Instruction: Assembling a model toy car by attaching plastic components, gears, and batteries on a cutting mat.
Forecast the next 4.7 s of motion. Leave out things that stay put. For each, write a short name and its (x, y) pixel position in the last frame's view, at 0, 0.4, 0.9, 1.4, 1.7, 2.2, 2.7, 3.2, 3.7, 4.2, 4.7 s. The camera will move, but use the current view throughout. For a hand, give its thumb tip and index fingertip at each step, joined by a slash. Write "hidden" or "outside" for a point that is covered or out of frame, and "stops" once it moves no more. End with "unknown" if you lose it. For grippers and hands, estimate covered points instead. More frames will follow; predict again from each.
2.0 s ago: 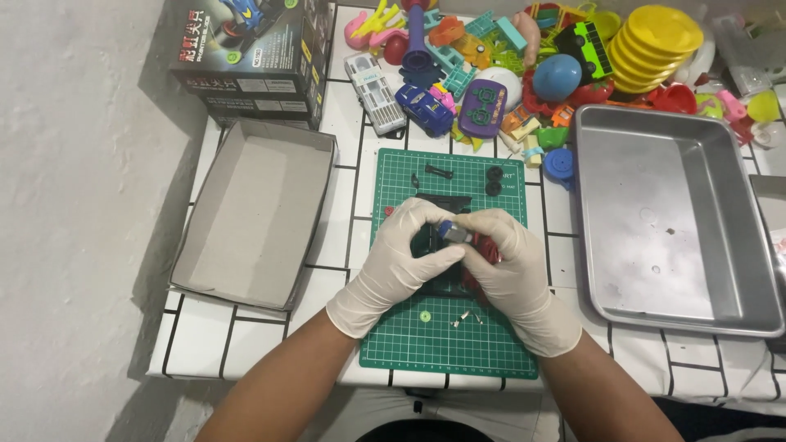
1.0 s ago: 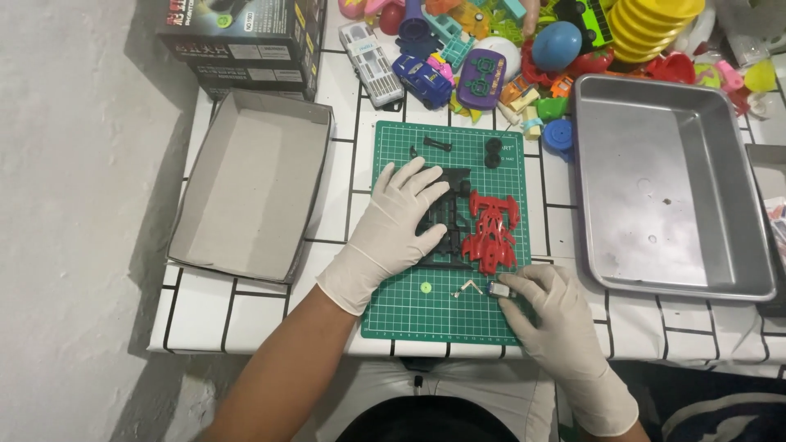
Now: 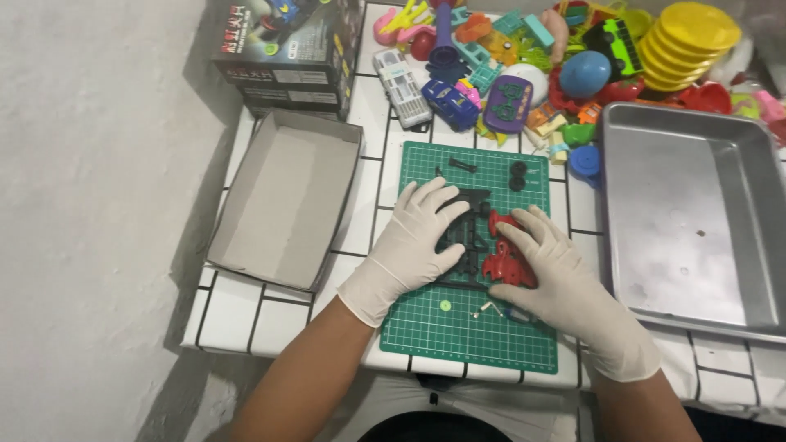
bent metal contact strip: (488, 306) (488, 306) (488, 306) (488, 306) (488, 306) (488, 306) (488, 306) (488, 306) (479, 310) (472, 313) (478, 289)
left hand: (462, 250)/(467, 207) (460, 249)/(468, 207) (461, 251)/(468, 205) (462, 251)/(469, 206) (464, 252)/(471, 209) (464, 253)/(472, 209) (475, 236)/(474, 198) (467, 228)/(467, 206) (467, 228)/(470, 211) (471, 231)/(469, 216) (476, 236)/(477, 219)
right hand: (493, 297)/(496, 225) (499, 296)/(504, 221) (497, 299)/(505, 220) (497, 297)/(506, 220) (495, 296)/(502, 223) (496, 297)/(503, 222) (503, 298)/(501, 273) (478, 312)/(475, 315) (502, 299)/(499, 304) (475, 309)/(477, 306) (489, 298)/(486, 294)

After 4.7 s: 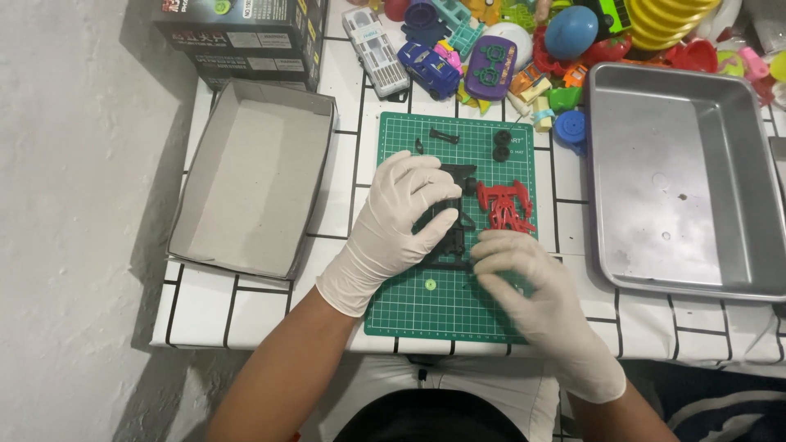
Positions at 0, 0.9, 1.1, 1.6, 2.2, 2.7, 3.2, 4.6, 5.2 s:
bent metal contact strip: (463, 267) (474, 215) (474, 219) (474, 218) (472, 220) (475, 219) (459, 230) hidden hidden
left hand: (460, 212)/(460, 194) (467, 202)/(465, 202) (468, 206)/(467, 206) (472, 215)/(470, 204) (473, 220)/(473, 201) (473, 221)/(473, 197) (456, 257)/(452, 188) (445, 262)/(454, 189) (445, 261)/(454, 190)
right hand: (475, 276)/(472, 272) (487, 215)/(467, 201) (473, 219)/(470, 203) (472, 217)/(476, 214) (469, 220)/(471, 217) (473, 212)/(475, 213) (460, 233)/(464, 229) (455, 235)/(458, 238) (455, 243)/(455, 227)

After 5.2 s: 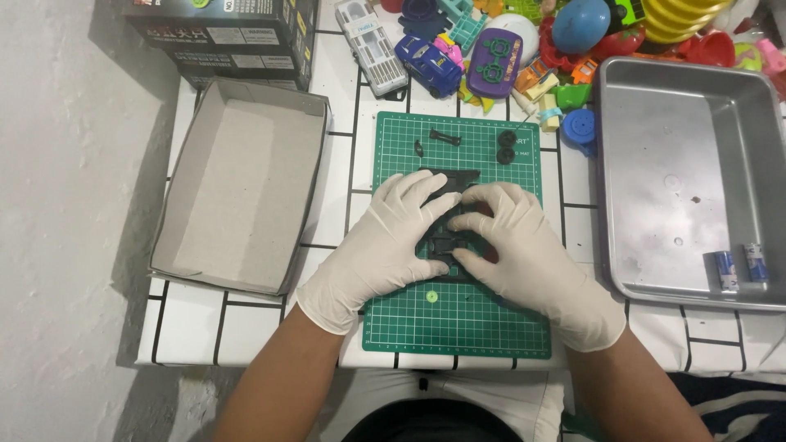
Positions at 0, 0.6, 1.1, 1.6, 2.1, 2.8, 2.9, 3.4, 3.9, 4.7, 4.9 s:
tiny metal contact clip: hidden hidden hidden hidden hidden (469, 298) (469, 298) (475, 277) (481, 255) (467, 227) (462, 229)
left hand: (448, 273)/(458, 197) (451, 280)/(457, 194) (450, 279)/(460, 196) (450, 278)/(460, 196) (451, 277)/(459, 193) (454, 281)/(464, 193) (452, 281)/(463, 193) (462, 247)/(462, 185) (449, 224)/(465, 195) (465, 224)/(479, 219) (460, 225)/(470, 214)
right hand: (459, 253)/(458, 236) (452, 260)/(470, 249) (457, 259)/(471, 247) (457, 256)/(470, 247) (465, 248)/(466, 246) (484, 202)/(479, 196) (483, 204)/(476, 200) (480, 309)/(476, 300) (482, 268)/(480, 259) (457, 239)/(461, 231) (456, 241)/(459, 229)

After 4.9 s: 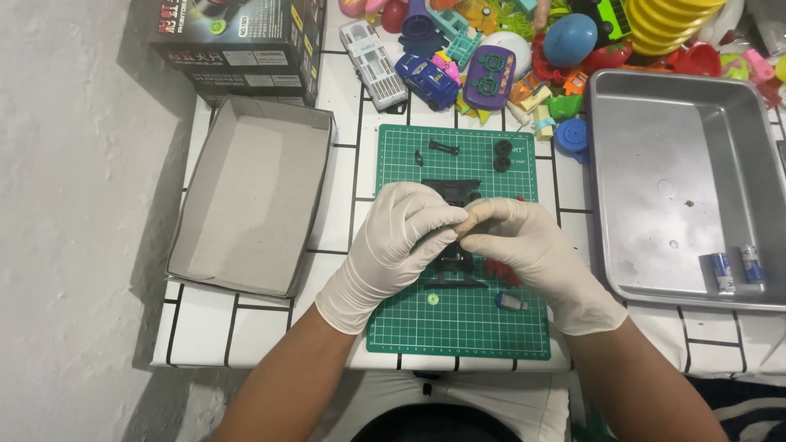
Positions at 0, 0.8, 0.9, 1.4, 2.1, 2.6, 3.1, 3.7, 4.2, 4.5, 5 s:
left hand: (456, 227)/(465, 217) (454, 224)/(463, 214) (455, 226)/(463, 213) (459, 227)/(466, 223) (457, 226)/(459, 222) (461, 238)/(464, 225) (462, 238)/(465, 223) (444, 207)/(448, 180) (446, 226)/(448, 194) stops
right hand: (454, 244)/(457, 232) (452, 234)/(456, 222) (456, 231)/(459, 222) (461, 221)/(459, 219) (455, 236)/(460, 222) (460, 246)/(463, 242) (461, 239)/(463, 237) (468, 235)/(464, 235) (451, 251)/(463, 257) (452, 250)/(462, 256) (453, 247)/(457, 247)

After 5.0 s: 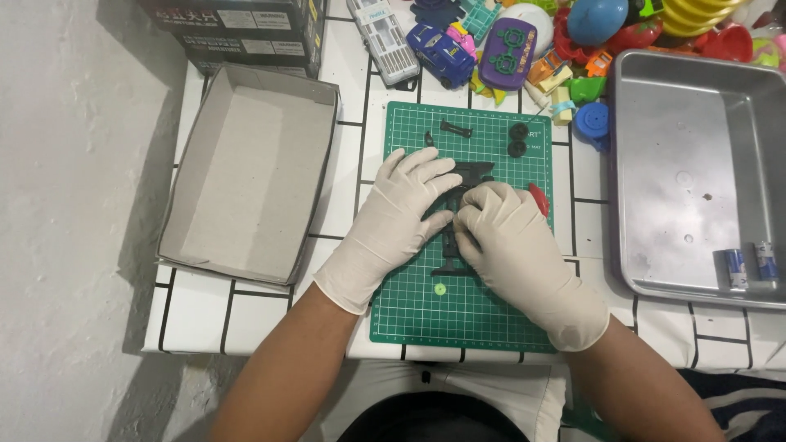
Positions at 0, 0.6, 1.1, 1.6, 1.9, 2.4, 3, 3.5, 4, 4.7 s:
left hand: (454, 214)/(461, 180) (454, 215)/(461, 179) (454, 216)/(461, 179) (453, 214)/(459, 179) (454, 216)/(460, 181) (454, 216)/(459, 181) (481, 220)/(472, 207) (493, 216)/(480, 226) (499, 225)/(477, 235) (521, 228)/(512, 223)
right hand: (463, 235)/(467, 235) (461, 233)/(463, 230) (461, 235)/(464, 231) (462, 232)/(463, 229) (484, 246)/(469, 247) (486, 246)/(468, 240) (476, 233)/(475, 171) (457, 230)/(478, 164) (459, 225)/(463, 169) (602, 207)/(504, 152)

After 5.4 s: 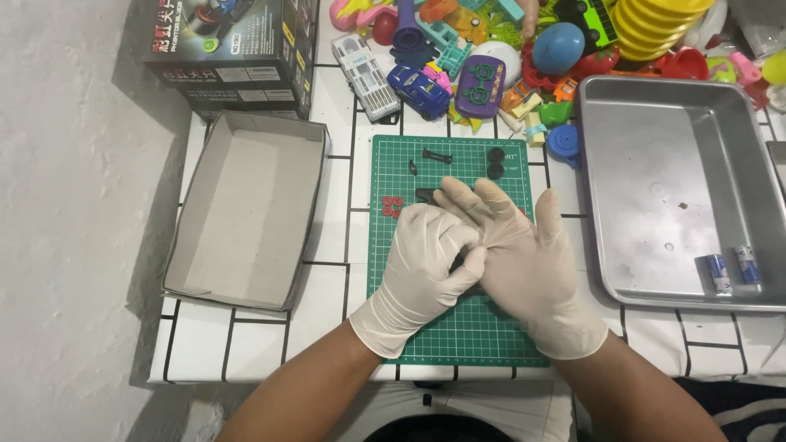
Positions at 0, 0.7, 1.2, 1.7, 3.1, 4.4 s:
left hand: (479, 243)/(466, 255) (506, 251)/(488, 257) (487, 240)/(487, 237) (492, 244)/(486, 241) (489, 244)/(481, 260) (462, 227)/(453, 204)
right hand: (548, 192)/(482, 185) (581, 213)/(491, 157) (531, 243)/(468, 178) (522, 250)/(475, 174) (592, 218)/(497, 160) (554, 238)/(443, 223)

